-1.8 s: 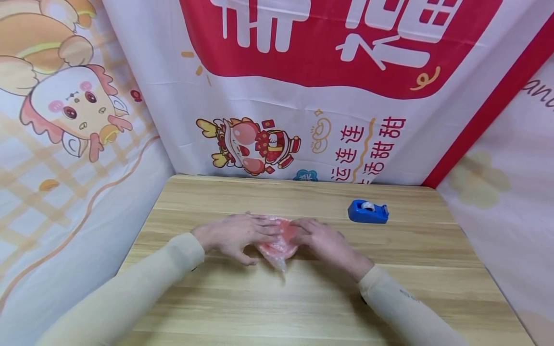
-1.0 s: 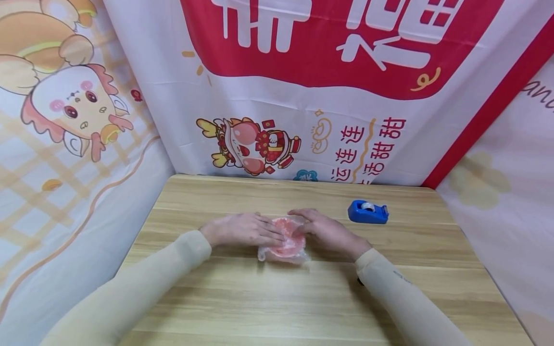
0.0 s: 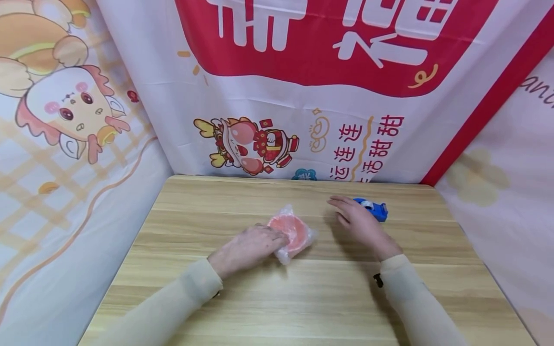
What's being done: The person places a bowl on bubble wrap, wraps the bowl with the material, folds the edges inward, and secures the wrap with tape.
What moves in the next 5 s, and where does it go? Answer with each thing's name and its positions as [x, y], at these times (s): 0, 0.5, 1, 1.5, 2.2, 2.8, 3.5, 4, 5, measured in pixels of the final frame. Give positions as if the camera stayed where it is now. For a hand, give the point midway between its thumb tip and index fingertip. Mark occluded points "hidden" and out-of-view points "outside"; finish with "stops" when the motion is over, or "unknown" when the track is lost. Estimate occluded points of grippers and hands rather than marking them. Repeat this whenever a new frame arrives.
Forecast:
blue tape dispenser: [370, 209] [365, 210] [365, 211] [358, 200] stops
right hand: [326, 207] [365, 209] [368, 211] [359, 207] [359, 209] [360, 208] [362, 202] [370, 202] [372, 211]

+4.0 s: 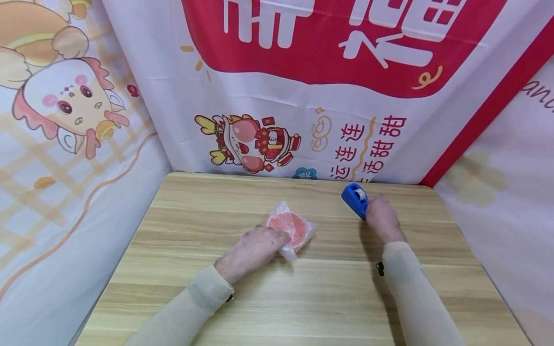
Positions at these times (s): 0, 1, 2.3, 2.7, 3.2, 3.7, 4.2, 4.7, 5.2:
strip of clear tape: hidden [368, 212] [369, 215] [369, 215] [369, 215] [368, 217] [363, 218] [353, 222] [349, 225]
left hand: [278, 246] [279, 245] [279, 246] [278, 246] [278, 246] [277, 247] [279, 251] [284, 258] [283, 258]
right hand: [370, 202] [373, 211] [364, 218] [364, 218] [362, 217] [362, 218] [357, 222] [343, 228] [341, 233]

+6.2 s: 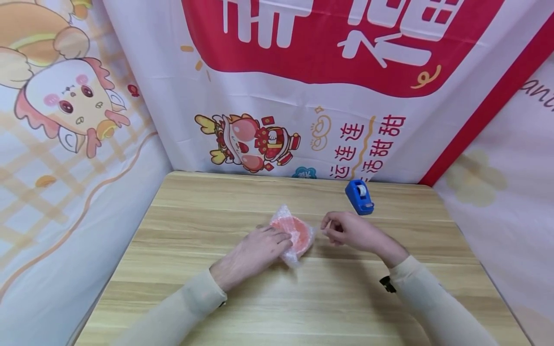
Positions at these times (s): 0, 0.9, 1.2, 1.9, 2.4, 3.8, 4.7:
strip of clear tape: [321, 232] [299, 232] [293, 235] [293, 233] [296, 226] hidden hidden
left hand: [280, 247] [282, 253] stops
right hand: [318, 232] [295, 231] [291, 235] [290, 233] [291, 225] [287, 231] [285, 237]

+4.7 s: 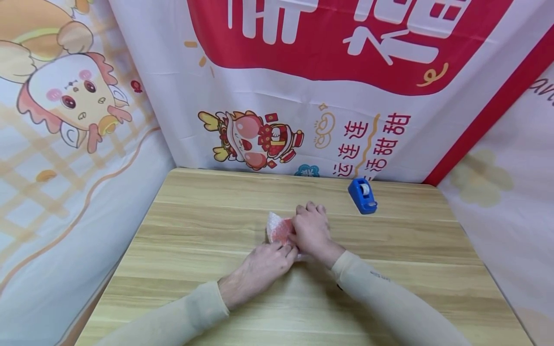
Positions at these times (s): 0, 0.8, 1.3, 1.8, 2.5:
pink bowl in bubble wrap: [289, 237] [292, 238] [293, 237] [295, 238] [288, 224]
left hand: [286, 253] [285, 253] [285, 252] [281, 250] [271, 235]
right hand: [287, 235] [292, 228] [297, 225] [296, 226] [302, 206]

